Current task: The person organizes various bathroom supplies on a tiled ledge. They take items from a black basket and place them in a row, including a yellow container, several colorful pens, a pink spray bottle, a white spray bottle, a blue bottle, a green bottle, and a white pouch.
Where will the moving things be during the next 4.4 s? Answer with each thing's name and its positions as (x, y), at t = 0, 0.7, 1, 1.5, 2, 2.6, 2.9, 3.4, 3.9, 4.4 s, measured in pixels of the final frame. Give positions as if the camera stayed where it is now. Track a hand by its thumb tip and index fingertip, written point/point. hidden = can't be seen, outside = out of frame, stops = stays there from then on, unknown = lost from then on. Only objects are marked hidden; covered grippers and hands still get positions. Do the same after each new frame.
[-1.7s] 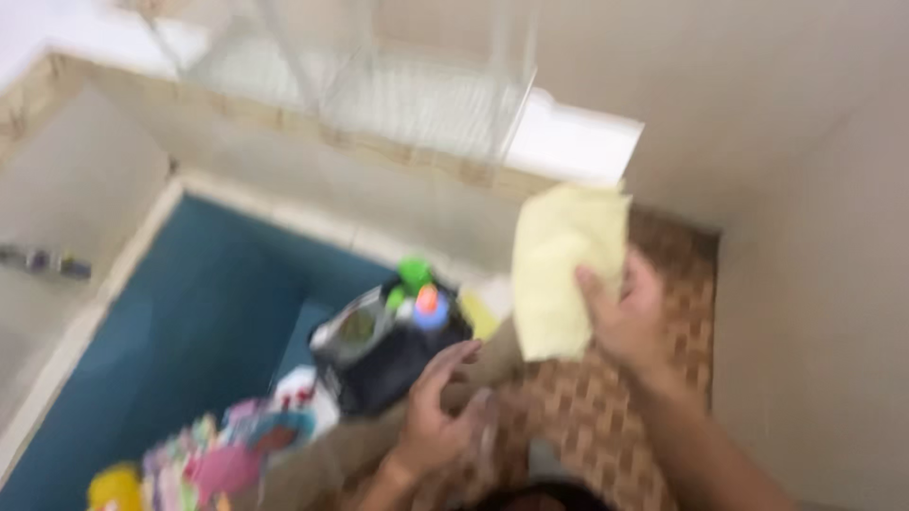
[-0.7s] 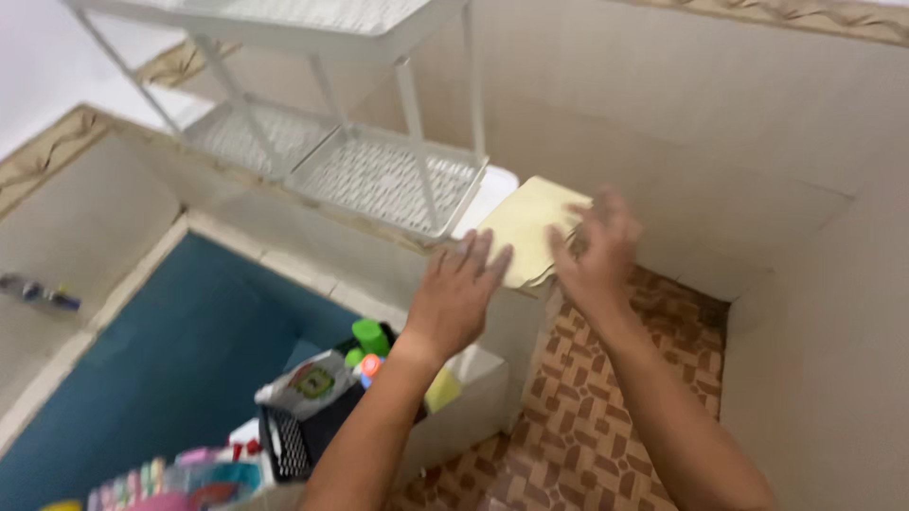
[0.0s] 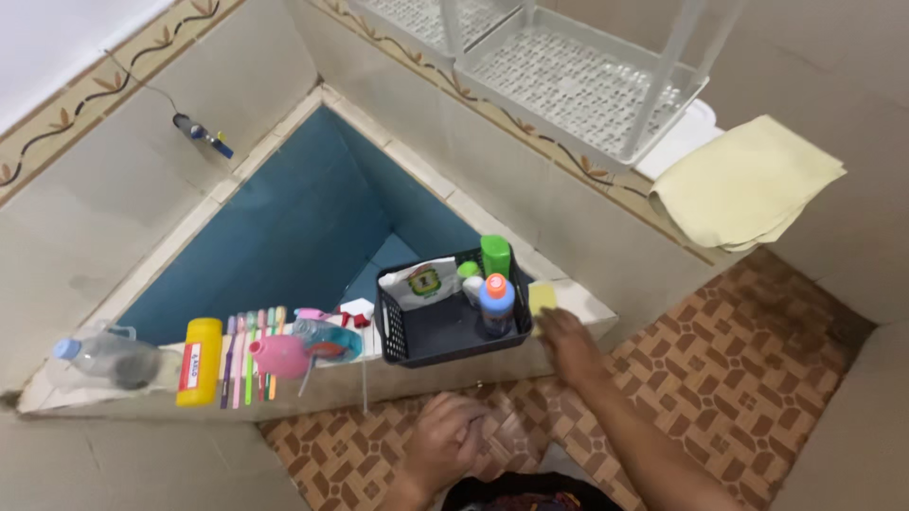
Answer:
green and yellow sponge: (541, 299) (600, 328) (673, 303) (781, 181) (744, 155) (731, 180) (731, 180) (731, 180) (731, 180) hidden
black plastic basket: (452, 312) (452, 312) (450, 313) (459, 297) (463, 294) (477, 299) (490, 302) (499, 301) (490, 292) (490, 292)
blue bottle: (496, 308) (496, 308) (496, 308) (496, 308) (496, 308) (496, 308) (496, 308) (496, 308) (496, 308) (477, 292)
left hand: (479, 418)/(483, 412) (390, 356)/(359, 334) (407, 354)/(391, 336) (429, 327)/(407, 305) (435, 328)/(418, 313) (443, 343)/(430, 325) (459, 348)/(447, 329) (460, 382)/(451, 340) (461, 385)/(450, 335) (453, 390)/(447, 344)
right hand: (548, 339)/(542, 315) (629, 349)/(625, 333) (707, 337)/(712, 311) (787, 232)/(802, 200) (724, 205)/(714, 209) (699, 255)/(709, 254) (536, 364)/(544, 357) (513, 348)/(519, 336) (538, 320)/(558, 307) (531, 299)/(560, 273)

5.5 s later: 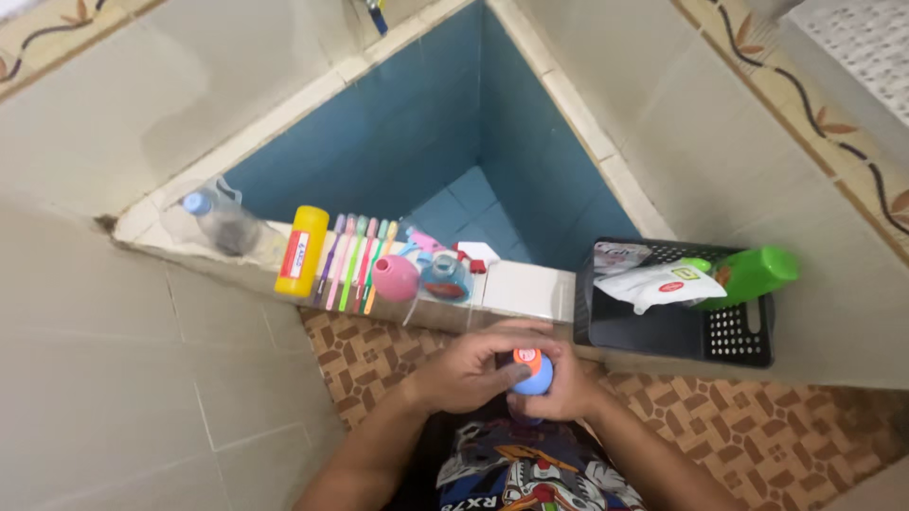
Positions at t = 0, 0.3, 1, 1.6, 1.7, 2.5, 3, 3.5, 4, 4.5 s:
blue bottle: (531, 379) (521, 371) (528, 366) (525, 340) (525, 317) (501, 268) (510, 274) stops
orange bottle cap: (527, 358) (512, 352) (520, 351) (455, 311) (446, 319) (436, 346) (497, 340) (540, 285) hidden hidden
left hand: (527, 373)/(549, 349) (527, 369)/(528, 340) (522, 378)/(533, 335) (450, 312)/(457, 298) (436, 320)/(443, 306) (440, 351)/(446, 334) (492, 357)/(490, 337) (507, 359)/(506, 336) (491, 357)/(493, 342) (502, 358)/(505, 339)
right hand: (512, 398)/(503, 356) (498, 385)/(501, 335) (505, 388)/(505, 344) (500, 352)/(507, 320) (498, 327)/(509, 298) (472, 272)/(491, 243) (500, 363)/(504, 339) (531, 298)/(543, 277) (534, 289)/(537, 257) (529, 344)/(524, 330)

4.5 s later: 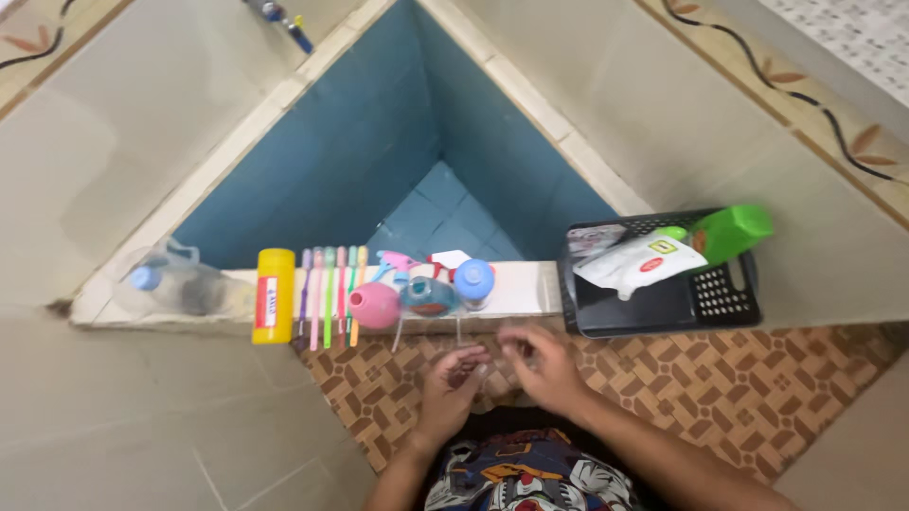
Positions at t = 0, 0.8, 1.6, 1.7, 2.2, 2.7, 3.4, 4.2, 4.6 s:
small white bottle: hidden hidden (757, 318) (719, 328) (502, 363) (484, 379) (517, 346) (527, 259) (526, 260)
left hand: (484, 370)/(484, 349) (532, 365)/(536, 345) (545, 385)/(548, 362) (560, 396)/(563, 359) (502, 380)/(504, 362) (486, 392)/(491, 380) (519, 369)/(523, 348) (518, 383)/(512, 345) (513, 381)/(510, 348)
right hand: (507, 352)/(501, 338) (670, 273)/(693, 241) (747, 315)/(780, 302) (722, 330)/(748, 308) (532, 359)/(524, 338) (520, 351)/(513, 350) (520, 356)/(517, 341) (523, 265)/(524, 254) (527, 263)/(522, 251)

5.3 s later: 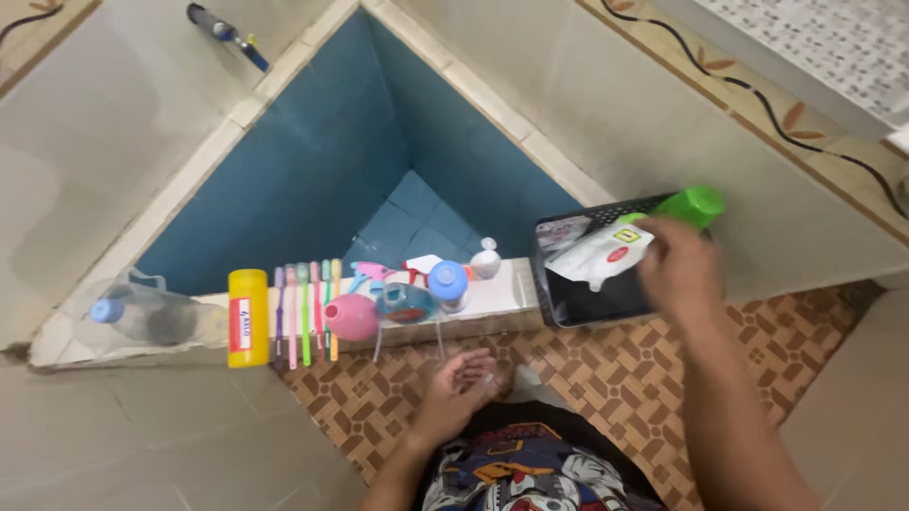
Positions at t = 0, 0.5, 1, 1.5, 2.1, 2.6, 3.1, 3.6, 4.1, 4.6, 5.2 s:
small white bottle with lime cap: (632, 220) (624, 241) (617, 258) (530, 345) (454, 371) (441, 371) (493, 313) (494, 283) stops
left hand: (490, 377)/(490, 351) (508, 375)/(510, 349) (504, 375)/(504, 351) (521, 394)/(512, 342) (463, 387)/(470, 373) (444, 393)/(452, 377) (463, 368)/(452, 331) (485, 374)/(484, 348) (486, 375)/(485, 352) (486, 367)/(483, 340) (535, 358)/(525, 317)
right hand: (654, 237)/(639, 218) (638, 231)/(636, 221) (626, 262)/(624, 248) (554, 336)/(546, 307) (480, 344)/(468, 333) (470, 326)/(453, 347) (490, 327)/(489, 305) (487, 297)/(496, 270) (494, 291)/(507, 266) (495, 326)/(512, 285) (673, 232)/(750, 200)

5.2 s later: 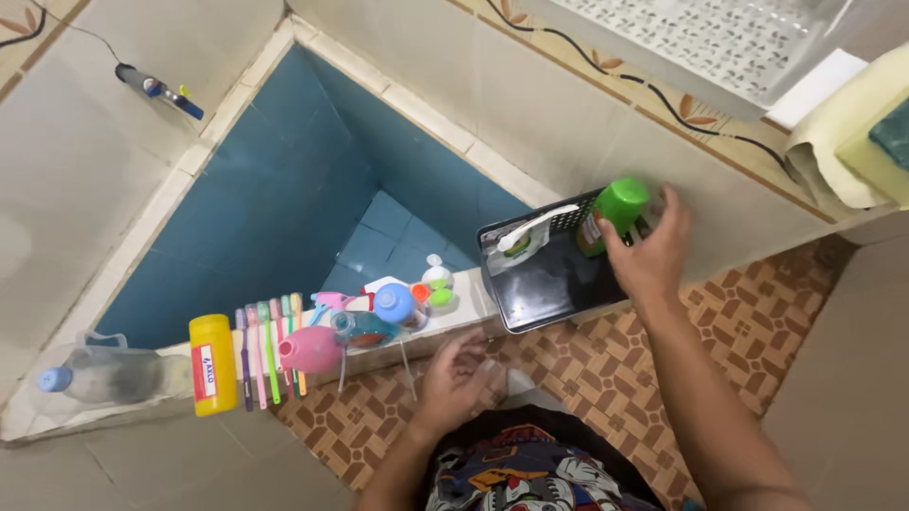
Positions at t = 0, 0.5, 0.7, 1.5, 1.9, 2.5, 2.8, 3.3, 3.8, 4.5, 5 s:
black plastic basket: (565, 261) (559, 258) (554, 276) (603, 289) (611, 275) (612, 259) stops
green shampoo bottle: (612, 214) (610, 216) (594, 214) (553, 219) (547, 228) (591, 213) (595, 225) (476, 347) (462, 383) (461, 373) (474, 369)
left hand: (491, 366)/(478, 327) (508, 307)/(486, 292) (518, 334)/(513, 327) (633, 404)/(628, 357) (683, 401)/(669, 338) (621, 420)/(635, 380) (556, 389)/(567, 342) (461, 377)/(443, 348) (451, 397)/(436, 363) (437, 385)/(437, 343) (446, 370)/(449, 343)
right hand: (603, 224)/(666, 183) (598, 215)/(628, 196) (584, 216)/(609, 191) (550, 233)/(548, 195) (556, 242)/(543, 209) (594, 233)/(592, 187) (592, 244)/(595, 183) (468, 368)/(463, 330) (460, 408)/(442, 364) (457, 394)/(445, 358) (475, 398)/(462, 359)

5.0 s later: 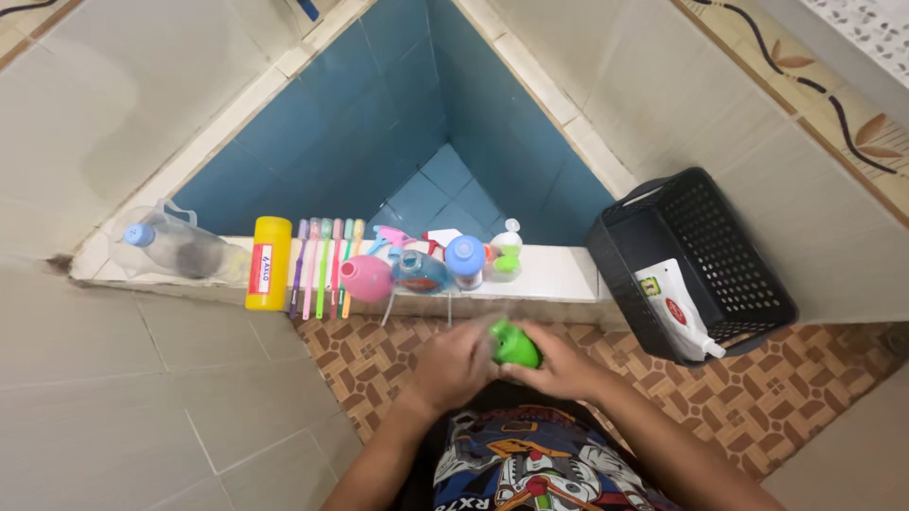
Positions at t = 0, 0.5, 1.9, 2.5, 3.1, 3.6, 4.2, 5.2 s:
green shampoo bottle: (514, 345) (558, 293) (544, 242) stops
white soap refill pouch: (675, 309) (675, 309) (675, 309) (700, 284) (600, 340) (498, 367) (495, 402) (225, 418)
left hand: (493, 338)/(502, 313) (490, 335)/(494, 319) (511, 358)/(517, 344) (541, 368)/(544, 351) (531, 388)/(506, 343) (491, 423)/(497, 406) (496, 475)/(488, 437) (208, 461)/(220, 444)
right hand: (506, 373)/(501, 332) (555, 312)/(566, 274) (590, 317)/(604, 270) (722, 308)/(735, 289) (640, 344)/(648, 297) (531, 382)/(554, 315) (531, 371)/(518, 349) (343, 422)/(339, 416)

